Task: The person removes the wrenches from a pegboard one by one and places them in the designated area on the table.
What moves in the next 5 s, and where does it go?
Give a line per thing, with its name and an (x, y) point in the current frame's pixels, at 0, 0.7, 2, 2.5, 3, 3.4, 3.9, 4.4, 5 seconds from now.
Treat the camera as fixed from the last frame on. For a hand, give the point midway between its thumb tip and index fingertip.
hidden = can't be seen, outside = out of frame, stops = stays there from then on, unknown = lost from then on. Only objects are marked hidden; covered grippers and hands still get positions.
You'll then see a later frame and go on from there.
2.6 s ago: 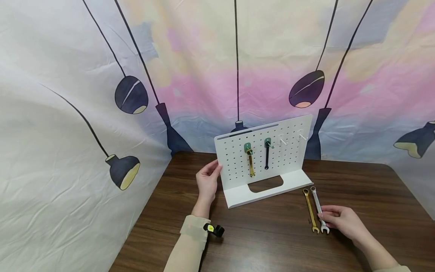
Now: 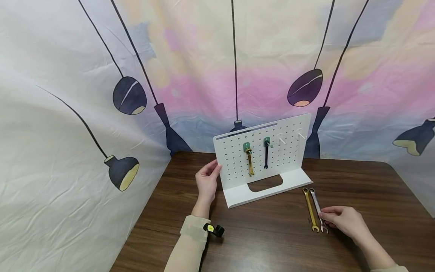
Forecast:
right hand: (316, 213) (316, 212) (295, 188) (278, 179) (267, 169) (264, 162) (263, 158) stops

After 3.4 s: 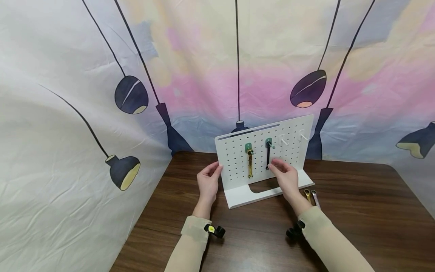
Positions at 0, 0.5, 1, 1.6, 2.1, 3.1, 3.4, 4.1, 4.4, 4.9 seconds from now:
purple wrench: (268, 156) (268, 156) (268, 156) (268, 156) (268, 158) (274, 165) (275, 166) stops
right hand: (266, 163) (264, 159) (263, 157) (263, 158) (261, 161) (268, 171) stops

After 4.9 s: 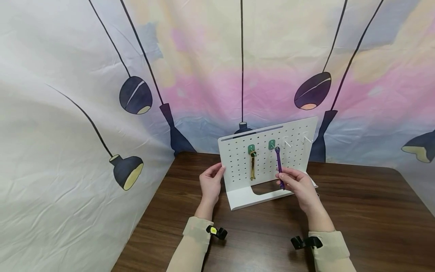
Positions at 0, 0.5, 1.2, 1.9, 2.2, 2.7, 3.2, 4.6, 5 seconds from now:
purple wrench: (280, 168) (280, 167) (282, 167) (285, 170) (292, 172) (301, 182) (318, 194) (333, 212) (335, 213)
right hand: (273, 173) (274, 173) (275, 172) (278, 175) (284, 178) (294, 187) (311, 198) (330, 215) (331, 217)

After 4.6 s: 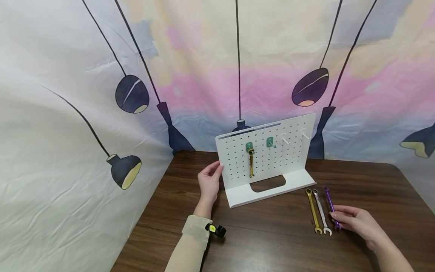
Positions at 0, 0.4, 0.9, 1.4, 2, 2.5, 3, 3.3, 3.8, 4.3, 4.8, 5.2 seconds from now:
right hand: (328, 212) (329, 214) (328, 215) (326, 215) (326, 215) (326, 215) (327, 213) (327, 208) (319, 204) (300, 196) (274, 189) (260, 179)

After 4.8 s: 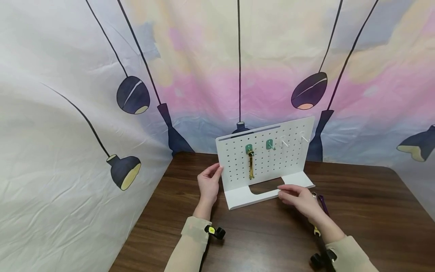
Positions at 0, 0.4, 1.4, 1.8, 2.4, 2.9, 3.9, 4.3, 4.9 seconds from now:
gold wrench: (251, 165) (251, 165) (251, 165) (251, 165) (249, 168) (252, 174) (256, 176) stops
right hand: (274, 191) (260, 181) (248, 168) (246, 168) (244, 171) (246, 178) (250, 180) stops

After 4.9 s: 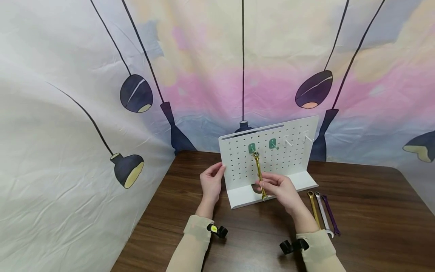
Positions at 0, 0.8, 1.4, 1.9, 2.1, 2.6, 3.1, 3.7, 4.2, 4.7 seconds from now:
gold wrench: (260, 176) (260, 175) (261, 175) (266, 174) (274, 176) (293, 188) (317, 194) (331, 202) (336, 205) (339, 209)
right hand: (255, 180) (255, 179) (256, 178) (262, 178) (269, 179) (288, 191) (311, 198) (325, 205) (331, 209) (336, 212)

